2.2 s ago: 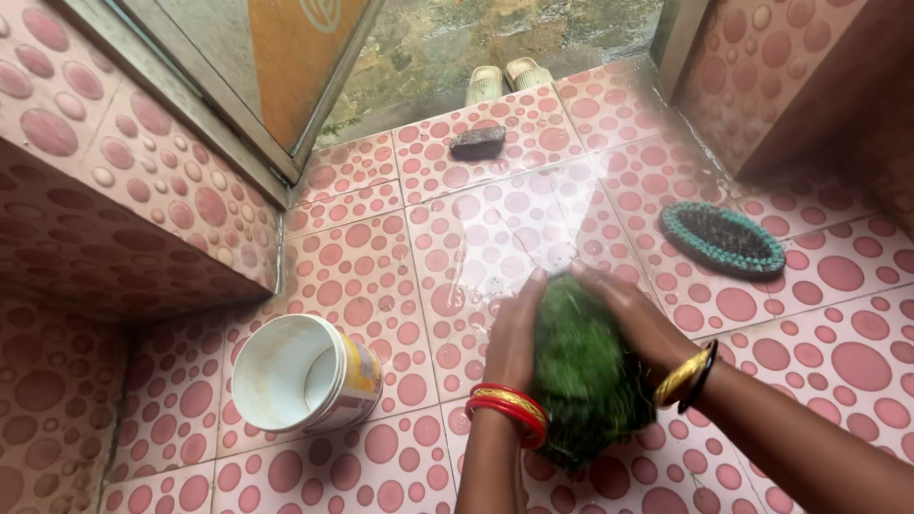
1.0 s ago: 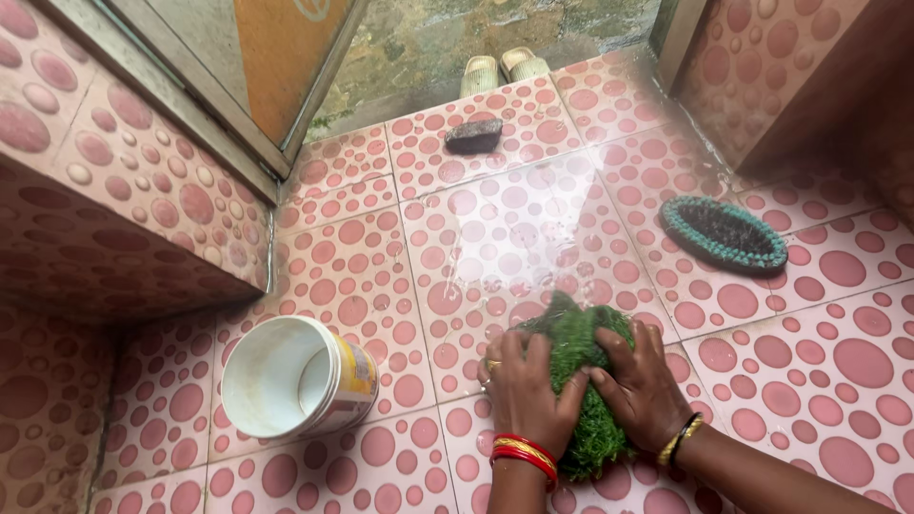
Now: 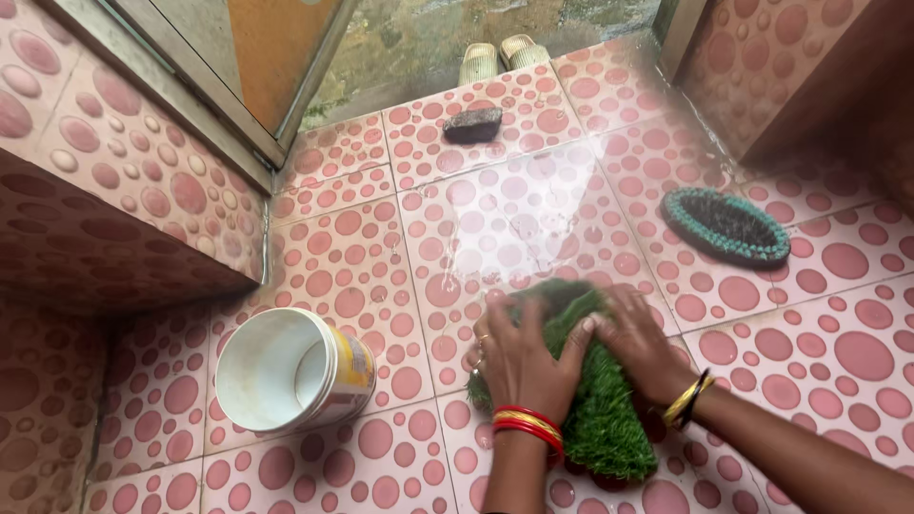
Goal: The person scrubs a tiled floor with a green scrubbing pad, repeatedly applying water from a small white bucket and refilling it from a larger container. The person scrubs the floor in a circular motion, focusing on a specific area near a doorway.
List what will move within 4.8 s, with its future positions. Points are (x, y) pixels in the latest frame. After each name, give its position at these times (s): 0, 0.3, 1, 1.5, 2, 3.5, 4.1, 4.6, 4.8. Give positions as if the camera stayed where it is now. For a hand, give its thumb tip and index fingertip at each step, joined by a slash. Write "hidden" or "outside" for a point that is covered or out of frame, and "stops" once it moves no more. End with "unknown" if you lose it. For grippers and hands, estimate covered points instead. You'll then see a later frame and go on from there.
green grass-like scrubbing mat: (586, 378) (572, 376) (585, 399) (566, 323) (567, 356) (556, 314) (574, 346) (587, 365) (568, 346)
left hand: (583, 333)/(539, 314) (499, 289)/(466, 294) (544, 331)/(486, 313) (556, 266)/(499, 266) (520, 299)/(460, 297) (545, 310)/(503, 310) (514, 275)/(498, 282) (560, 316)/(523, 317) (507, 299)/(434, 299)
right hand: (596, 337)/(593, 299) (606, 298)/(585, 280) (577, 341)/(590, 298) (583, 296)/(589, 257) (566, 321)/(581, 283) (573, 338)/(579, 314) (577, 272)/(556, 270) (592, 339)/(598, 300) (599, 307)/(628, 259)

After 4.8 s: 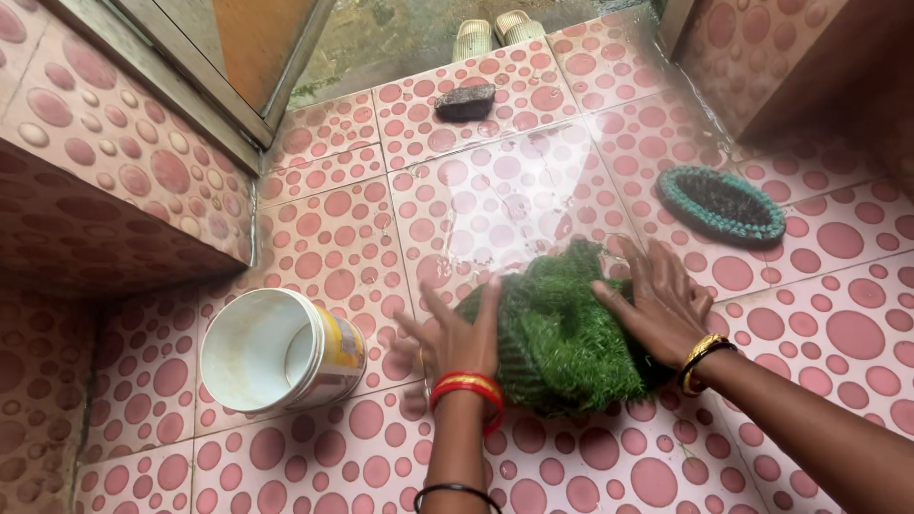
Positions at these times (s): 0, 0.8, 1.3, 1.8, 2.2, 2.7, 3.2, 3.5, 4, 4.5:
green grass-like scrubbing mat: (563, 334) (579, 377) (569, 344) (573, 370) (578, 342) (575, 389) (570, 318) (565, 373) (558, 367) (563, 363)
left hand: (500, 287)/(426, 286) (557, 312)/(531, 299) (524, 238)/(529, 283) (540, 299)/(465, 289) (547, 249)/(528, 269) (548, 330)/(494, 326) (517, 254)/(514, 274) (547, 340)/(512, 339) (496, 277)/(499, 284) (528, 309)/(492, 297)
right hand: (596, 294)/(627, 245) (571, 307)/(582, 294) (566, 254)/(573, 252) (567, 321)/(584, 271) (563, 263)/(558, 221) (569, 356)/(577, 301) (587, 259)/(592, 218) (554, 374)/(558, 336) (555, 275)/(542, 270) (567, 336)/(569, 296)

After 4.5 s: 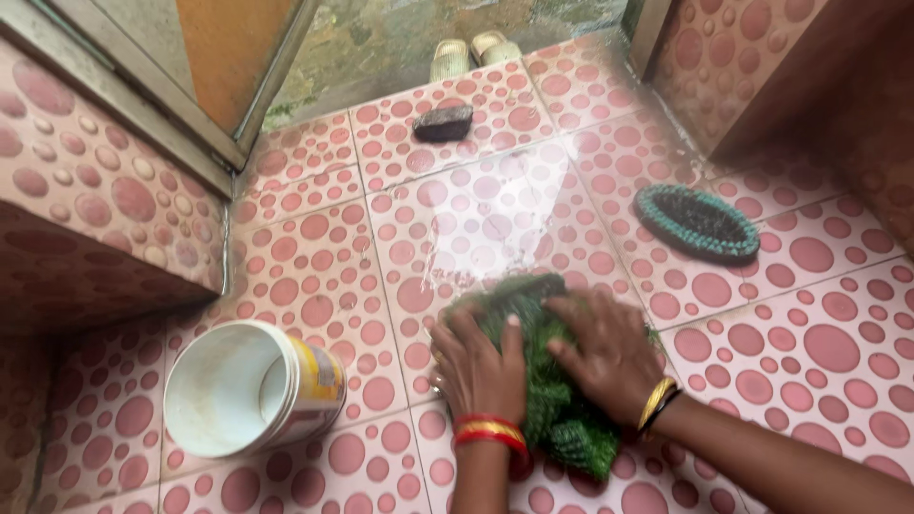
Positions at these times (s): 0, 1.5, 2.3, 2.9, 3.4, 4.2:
green grass-like scrubbing mat: (546, 371) (551, 324) (552, 345) (562, 357) (559, 314) (555, 365)
left hand: (509, 316)/(471, 305) (522, 274)/(520, 278) (498, 257)/(510, 247) (536, 290)/(493, 288) (556, 298)/(540, 311) (533, 251)/(507, 267)
right hand: (548, 343)/(550, 302) (537, 257)/(527, 236) (548, 251)/(523, 244) (553, 307)/(560, 274) (576, 307)/(581, 299) (548, 266)/(526, 244)

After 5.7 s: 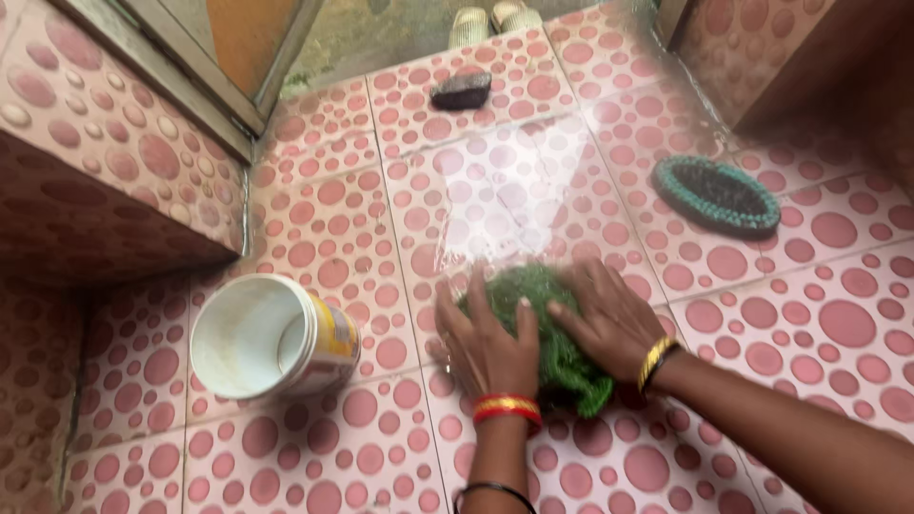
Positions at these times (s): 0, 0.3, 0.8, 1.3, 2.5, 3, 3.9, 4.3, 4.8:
green grass-like scrubbing mat: (548, 337) (551, 302) (556, 340) (550, 333) (552, 327) (554, 325) (560, 320) (555, 320) (564, 342)
left hand: (521, 300)/(474, 270) (501, 248)/(502, 254) (515, 326)/(499, 304) (508, 334)/(495, 291) (508, 335)/(494, 289) (506, 334)/(494, 292) (553, 296)/(509, 283) (533, 249)/(492, 230) (541, 297)/(515, 295)
right hand: (555, 316)/(558, 280) (566, 242)/(547, 195) (582, 288)/(573, 248) (579, 296)/(555, 256) (602, 322)/(578, 286) (619, 292)/(605, 262) (561, 316)/(564, 293) (553, 243)/(535, 239) (559, 283)/(565, 286)

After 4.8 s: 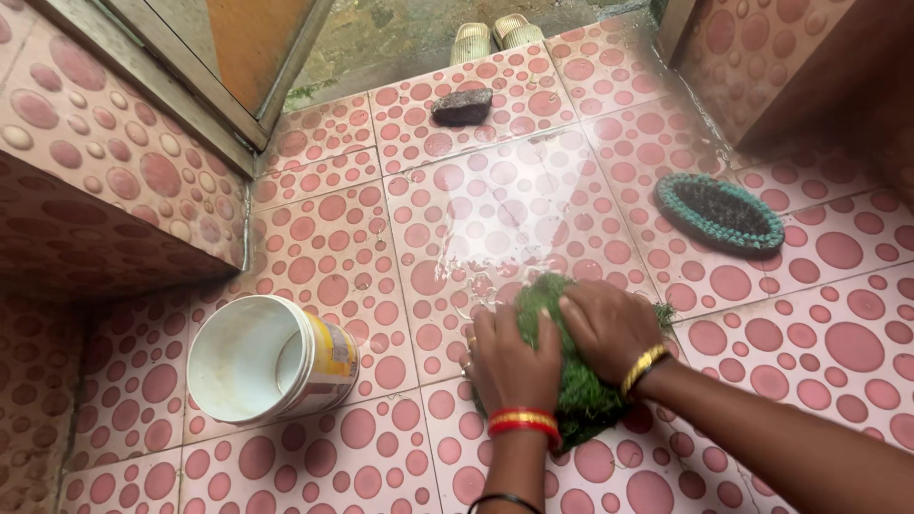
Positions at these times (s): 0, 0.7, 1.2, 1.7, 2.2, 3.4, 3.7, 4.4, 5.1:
green grass-like scrubbing mat: (571, 363) (576, 363) (580, 336) (570, 354) (575, 336) (582, 366) (579, 340) (576, 333) (581, 364)
left hand: (548, 318)/(522, 314) (595, 363)/(550, 338) (557, 294)/(503, 263) (580, 333)/(564, 318) (586, 310)/(544, 298) (582, 330)/(550, 313) (556, 268)/(494, 229) (559, 267)/(509, 245) (577, 325)/(544, 309)
right hand: (567, 302)/(573, 304) (587, 359)/(575, 310) (551, 290)/(550, 266) (576, 312)/(575, 304) (580, 288)/(581, 265) (579, 304)/(584, 297) (558, 260)/(567, 250) (564, 262)/(573, 256) (572, 301)/(581, 292)

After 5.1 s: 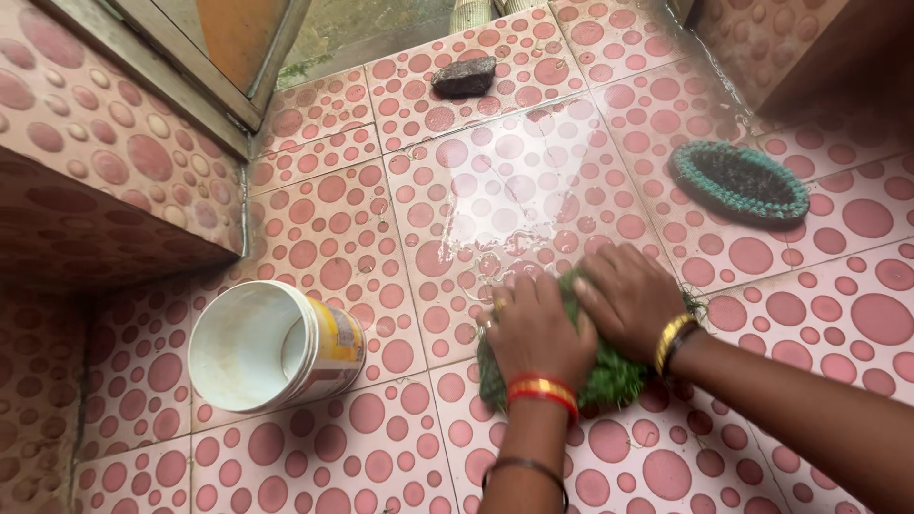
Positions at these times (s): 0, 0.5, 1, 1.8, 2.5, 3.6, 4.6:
green grass-like scrubbing mat: (588, 350) (572, 359) (580, 379) (580, 379) hidden hidden hidden
small white bucket with yellow label: (274, 347) (274, 347) (277, 364) outside hidden hidden hidden
left hand: (583, 310)/(549, 293) (510, 336)/(471, 229) (318, 429)/(299, 397) unknown
right hand: (578, 286)/(587, 276) (536, 275)/(549, 204) (414, 348)/(387, 289) unknown

